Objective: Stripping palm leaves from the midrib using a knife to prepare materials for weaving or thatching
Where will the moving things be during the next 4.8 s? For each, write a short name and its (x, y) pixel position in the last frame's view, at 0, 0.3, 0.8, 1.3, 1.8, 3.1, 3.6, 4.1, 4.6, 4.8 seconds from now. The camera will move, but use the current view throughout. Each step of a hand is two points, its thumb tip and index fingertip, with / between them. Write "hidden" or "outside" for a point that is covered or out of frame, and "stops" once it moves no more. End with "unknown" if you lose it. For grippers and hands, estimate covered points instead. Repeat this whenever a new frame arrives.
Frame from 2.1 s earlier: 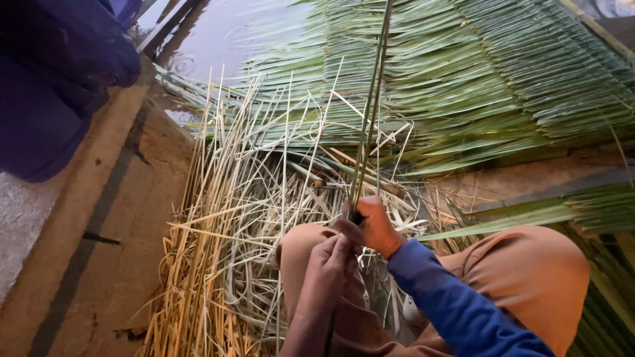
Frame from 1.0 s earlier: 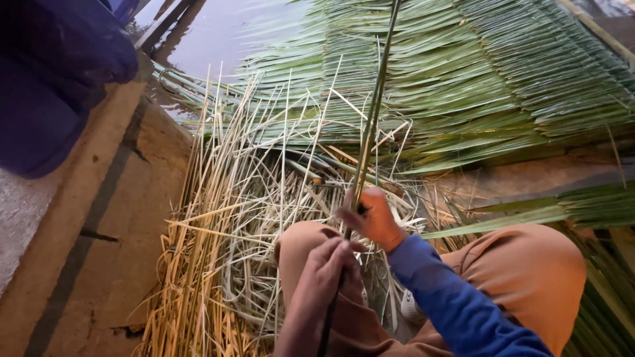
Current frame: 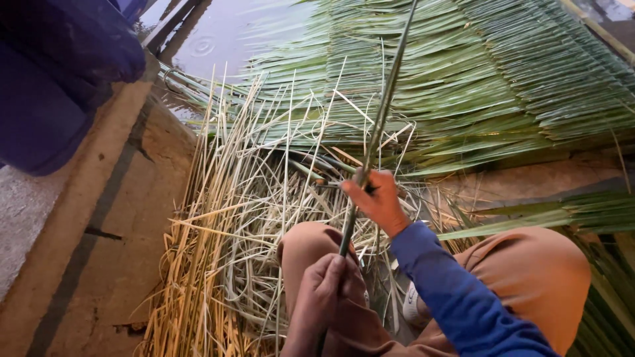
small knife with dark handle: (365, 184) (367, 189) (357, 213) (380, 164) (374, 168) (372, 176) (361, 202) (367, 210) (370, 210) (375, 207)
long green palm stalk: (370, 159) (374, 154) (364, 161) (377, 169) (377, 168) (370, 180) (362, 179) (368, 191) (377, 182) (377, 182)
left hand: (342, 261)/(355, 273) (346, 250)/(356, 262) (348, 237)/(356, 255) (342, 270)/(357, 289) (357, 265)/(357, 291) (354, 301)/(371, 314) (357, 273)/(371, 290) (348, 228)/(363, 239) (371, 175)/(385, 180) (374, 177)/(384, 181)
right hand: (344, 187)/(356, 195) (345, 191)/(355, 197) (334, 222)/(343, 221) (363, 166)/(370, 178) (362, 174)/(364, 178) (358, 181)/(364, 188) (353, 208)/(357, 211) (355, 213)/(361, 225) (375, 202)/(375, 226) (378, 204)/(369, 222)

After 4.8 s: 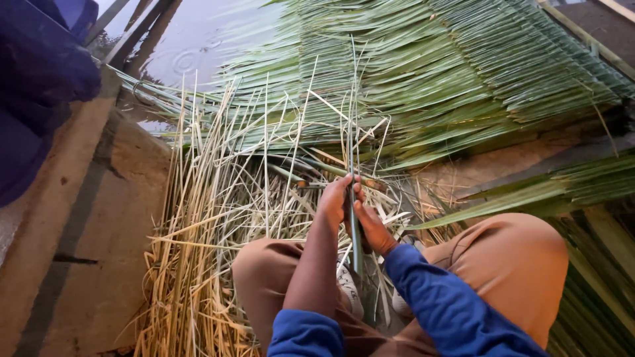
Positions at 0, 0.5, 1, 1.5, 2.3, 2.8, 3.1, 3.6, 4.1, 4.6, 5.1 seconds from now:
small knife with dark handle: (351, 203) (344, 229) (368, 282) (409, 233) (411, 218) (409, 218) (403, 220) (393, 226) (391, 227) (388, 232) (385, 232)
long green palm stalk: (352, 178) (350, 176) (339, 182) (348, 176) (362, 164) (359, 152) (290, 131) (264, 208) (255, 210) (263, 217) (262, 213)
left hand: (349, 174)/(359, 177) (348, 173)/(348, 182) (339, 198)/(338, 198) (355, 208)/(356, 212) (356, 207)/(355, 210) (356, 200)/(360, 206) (278, 147)/(277, 153) (265, 254)/(264, 257) (270, 259)/(266, 260) (285, 257)/(281, 259) (280, 249)/(281, 250)
right hand: (353, 200)/(348, 219) (343, 241)/(350, 251) (359, 308)/(365, 297) (393, 231)/(398, 251) (400, 214)/(405, 238) (399, 217)/(399, 234) (391, 218)/(393, 239) (378, 223)/(385, 246) (375, 227)/(385, 248) (370, 232)/(383, 252) (367, 234)/(381, 250)

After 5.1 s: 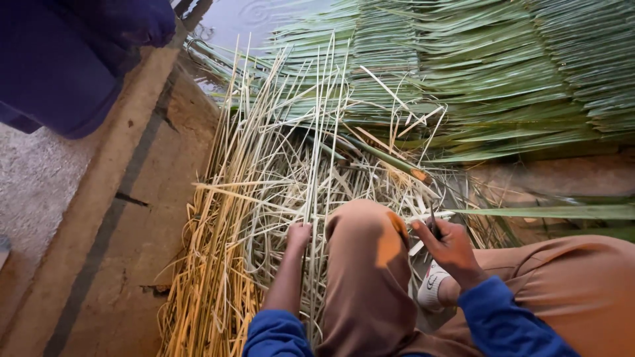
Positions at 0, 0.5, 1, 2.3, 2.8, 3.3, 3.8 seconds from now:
small knife with dark handle: (434, 226) (427, 225) (440, 257) (432, 310) (447, 260) (429, 170) (408, 177)
thin yellowish palm strip: hidden hidden hidden (308, 157) (359, 137) (407, 137) (395, 134)
left hand: (309, 225)/(310, 227) (299, 231)/(295, 225) (300, 256)/(300, 254) (309, 173)/(311, 161) (349, 174)/(353, 160) (370, 198)/(372, 189) (362, 201)/(366, 190)
right hand: (413, 225)/(425, 244) (407, 228)/(422, 244) (431, 209)/(429, 231) (430, 305)/(418, 288) (438, 223)/(423, 220) (412, 146)/(407, 139) (397, 159)/(388, 153)

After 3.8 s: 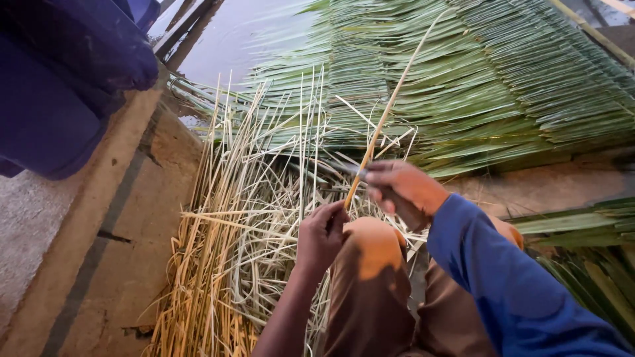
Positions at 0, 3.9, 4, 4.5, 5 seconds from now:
small knife with dark handle: (385, 191) (334, 200) (336, 201) (344, 202) (370, 164)
thin yellowish palm strip: (369, 154) (321, 202) (322, 202) (333, 199) (346, 194)
right hand: (373, 176)/(365, 171) (327, 198)/(323, 197) (327, 199)/(323, 198) (338, 202)/(337, 200) (360, 158)/(360, 156)

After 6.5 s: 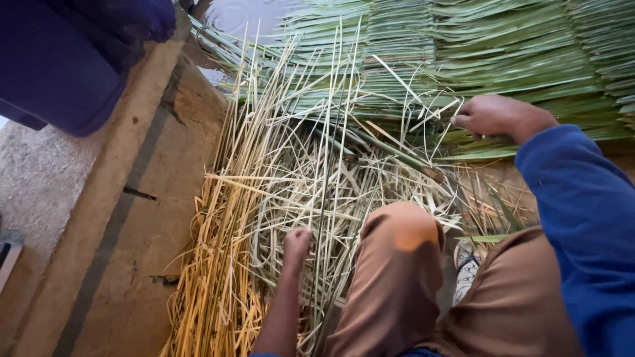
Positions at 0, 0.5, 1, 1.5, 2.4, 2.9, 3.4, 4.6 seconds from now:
small knife with dark handle: (458, 121) (449, 124) (466, 152) (475, 177) (475, 116) (463, 123) (456, 144) (490, 210)
thin pale palm strip: (310, 218) (355, 139) (414, 103) (419, 88) (459, 118) (451, 123) (444, 127) (408, 120)
left hand: (306, 231)/(310, 234) (360, 158)/(363, 154) (428, 118)/(421, 116) (397, 56)/(424, 47) (450, 74)/(470, 67) (435, 75)/(450, 66) (431, 77)/(444, 69) (395, 74)/(407, 64)
right hand: (455, 121)/(467, 131) (435, 91)/(427, 125) (447, 176)/(455, 165) (457, 187)/(460, 186) (491, 114)/(501, 137) (476, 123)/(487, 139) (468, 140)/(481, 155) (495, 208)/(506, 217)

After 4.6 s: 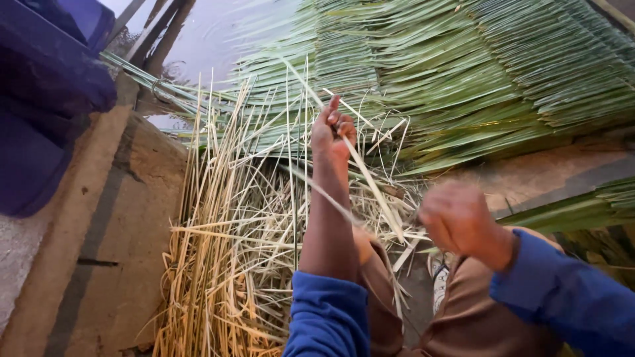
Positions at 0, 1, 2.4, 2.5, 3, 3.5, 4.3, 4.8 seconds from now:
small knife with dark handle: (421, 220) (391, 226) (406, 200) (410, 187) (413, 204) (393, 185) (359, 199) (367, 186)
thin pale palm strip: (347, 144) (356, 139) (360, 117) (378, 120) (386, 136) (349, 143) (342, 155) (346, 160)
left hand: (326, 105)/(334, 95) (341, 101)/(354, 88) (346, 92)/(370, 86) (354, 97)/(380, 110) (379, 171)/(382, 175) (327, 190)/(329, 183) (321, 206)/(321, 200) (312, 235)/(313, 226)
right hand: (422, 218)/(437, 223) (387, 221)/(402, 215) (381, 203)/(384, 200) (388, 192)/(392, 195) (384, 158)/(385, 181) (375, 159)/(370, 164) (339, 179)/(334, 181) (349, 167)/(348, 168)

